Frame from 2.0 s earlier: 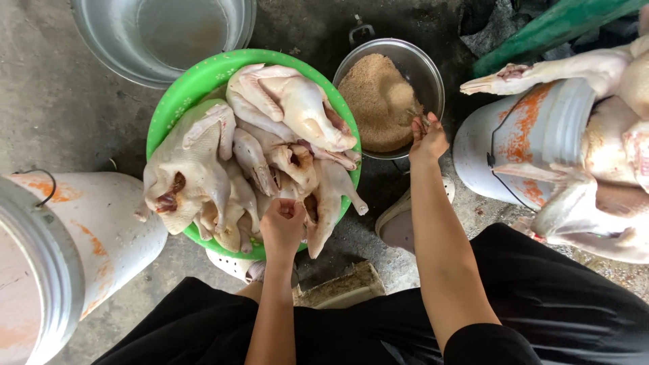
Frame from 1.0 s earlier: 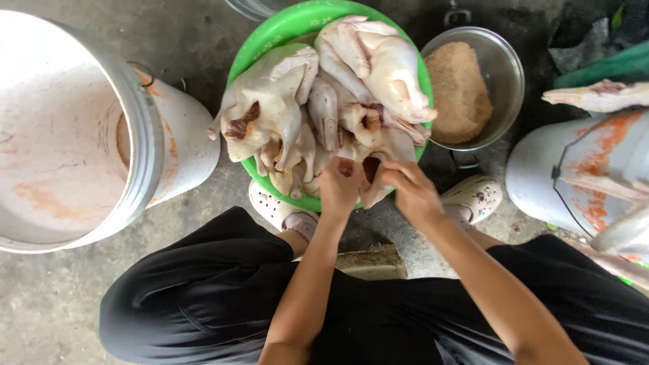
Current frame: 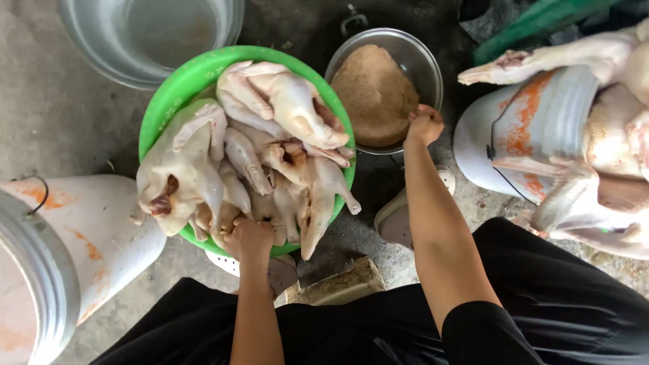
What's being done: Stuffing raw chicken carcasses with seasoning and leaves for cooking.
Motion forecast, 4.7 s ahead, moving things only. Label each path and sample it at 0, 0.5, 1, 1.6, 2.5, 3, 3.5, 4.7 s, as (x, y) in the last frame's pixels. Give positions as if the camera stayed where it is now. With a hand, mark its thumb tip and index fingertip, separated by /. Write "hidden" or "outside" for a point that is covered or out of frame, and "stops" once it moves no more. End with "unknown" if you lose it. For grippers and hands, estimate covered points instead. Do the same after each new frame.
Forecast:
metal spoon: (411, 113) (421, 98) (292, 180) (286, 210) (414, 93) (428, 83) (302, 184) hidden
left hand: (264, 224)/(236, 225) (251, 211)/(235, 211) (234, 215)/(221, 207) (231, 214)/(218, 205) (240, 216)/(229, 209) (238, 218)/(223, 206) (234, 221)/(223, 214) (235, 224)/(225, 218)
right hand: (428, 110)/(423, 107) (454, 114)/(446, 110) (344, 161)/(337, 166) (313, 205)/(300, 204) (438, 101)/(428, 95) (467, 104)/(458, 96) (352, 168)/(342, 172) (277, 233)/(263, 238)

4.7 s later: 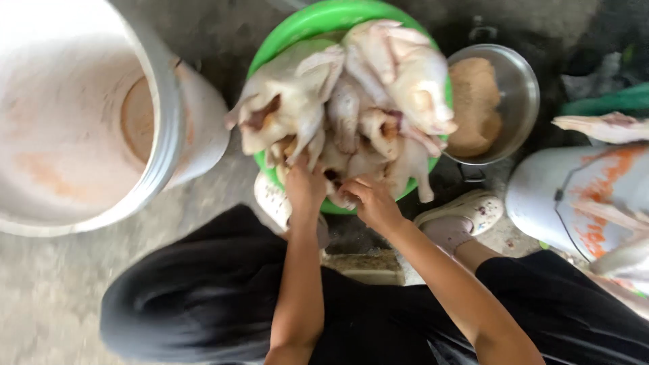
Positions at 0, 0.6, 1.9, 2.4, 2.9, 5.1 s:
left hand: (317, 165)/(309, 156) (331, 161)/(322, 163) (238, 0)/(226, 2) (232, 6)/outside outside (194, 44)/(186, 9)
right hand: (355, 191)/(345, 189) (528, 147)/(524, 146) (471, 4)/(471, 3) (404, 2)/outside outside unknown

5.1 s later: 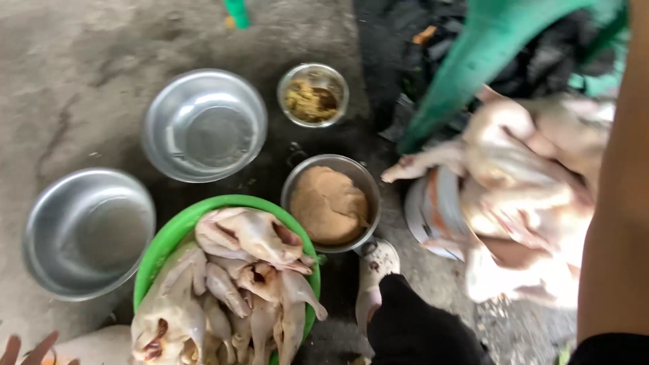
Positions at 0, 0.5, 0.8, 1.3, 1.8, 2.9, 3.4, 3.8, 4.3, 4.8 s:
small steel bowl of seasoning paste: (313, 95) (313, 95) (313, 95) (313, 95) (313, 95) (313, 95) (313, 95) (340, 103) (357, 108) (330, 117)
green colander of leaves: hidden hidden hidden (259, 132) (191, 130) (252, 143) (251, 143) (249, 140) (283, 131) (266, 131)
left hand: (79, 332)/(58, 316) (93, 351)/(78, 325) (131, 334)/(123, 309) (167, 238)/(196, 219) (193, 184)/(183, 184) (232, 192)/(218, 191) (221, 190)/(197, 181) (219, 191)/(198, 182) (272, 187)/(255, 198) (194, 238)/(189, 230)

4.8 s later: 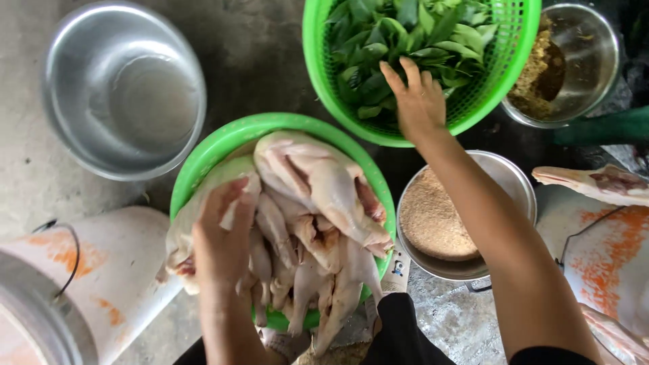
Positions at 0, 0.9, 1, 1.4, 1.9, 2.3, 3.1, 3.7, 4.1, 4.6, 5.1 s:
handful of green leaves: hidden (395, 106) (372, 142) (338, 186) (340, 193) (339, 196) (347, 197) hidden hidden hidden hidden
raw poultry carcass: (322, 187) (312, 168) (306, 168) (297, 161) (305, 160) (304, 161) (304, 161) (307, 163) (305, 159) (300, 172) (305, 172)
left hand: (254, 197)/(249, 179) (335, 204)/(323, 194) (326, 204)/(314, 197) (309, 215)/(298, 215) (314, 216)/(300, 216) (312, 217)/(300, 216) (314, 217)/(302, 216) (317, 217)/(302, 217) (316, 218)/(303, 216) (322, 232)/(317, 222) (193, 232)/(171, 220)
right hand: (403, 105)/(388, 69) (392, 130)/(396, 128) (376, 167)/(381, 162) (347, 199)/(355, 196) (336, 211)/(329, 208) (333, 209)/(336, 194) (351, 201)/(355, 198) (373, 198)/(366, 181) (357, 185)/(356, 179) (364, 170)/(355, 159) (378, 70)/(388, 45)

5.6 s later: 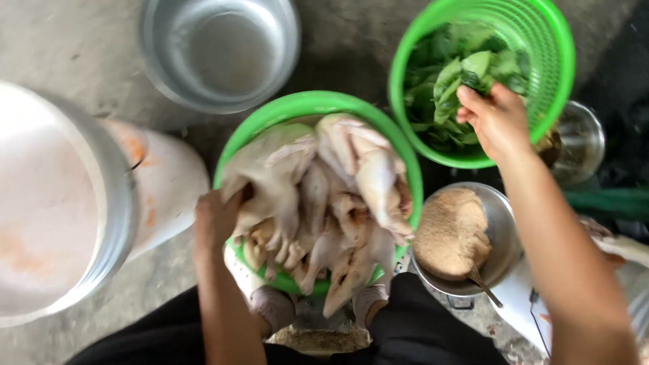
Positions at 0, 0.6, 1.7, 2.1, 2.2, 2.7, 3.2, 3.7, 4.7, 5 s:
handful of green leaves: (472, 79) (261, 203) hidden hidden hidden hidden (244, 182) stops
handful of green leaves: hidden hidden hidden hidden hidden (464, 83) (465, 132) hidden hidden hidden
left hand: (239, 194)/(226, 198) (240, 206)/(240, 200) (251, 199)/(251, 198) (202, 191)/(192, 185) (201, 185)/(192, 177) (325, 214)/(320, 204) (329, 215)/(322, 213) (325, 212)/(320, 211) (316, 216)/(314, 207) (276, 210)/(274, 193)
right hand: (461, 92)/(462, 88) (270, 201)/(262, 192) (302, 186)/(288, 183) (431, 111)/(435, 60) (435, 106)/(429, 73) (455, 91)/(470, 84) (457, 141)/(466, 150) (348, 197)/(345, 193) (442, 141)/(441, 119) (445, 125)/(438, 99)

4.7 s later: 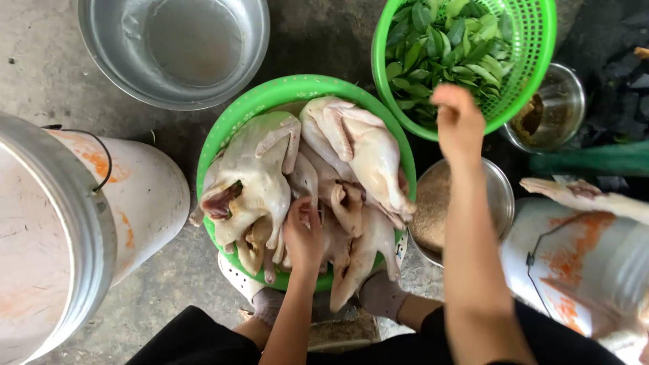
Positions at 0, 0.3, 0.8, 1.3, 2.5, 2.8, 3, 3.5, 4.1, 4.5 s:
handful of green leaves: hidden hidden (463, 74) (435, 89) (261, 209) (260, 211) (260, 212) (255, 222) hidden hidden
left hand: (314, 208)/(310, 199) (273, 207)/(269, 189) (257, 220)/(253, 212) (251, 229)/(232, 214) (227, 228)/(227, 228) (228, 227)/(226, 227) (226, 226)/(225, 225) (235, 223)/(234, 223) (258, 210)/(249, 196) (259, 198)/(253, 187)
right hand: (430, 118)/(427, 95) (427, 101)/(418, 76) (451, 77)/(466, 75) (425, 100)/(430, 100) (267, 225)/(273, 221) (255, 199)/(258, 189) (255, 212)/(255, 198) (275, 219)/(268, 211) (400, 88)/(425, 46) (415, 59)/(428, 48)

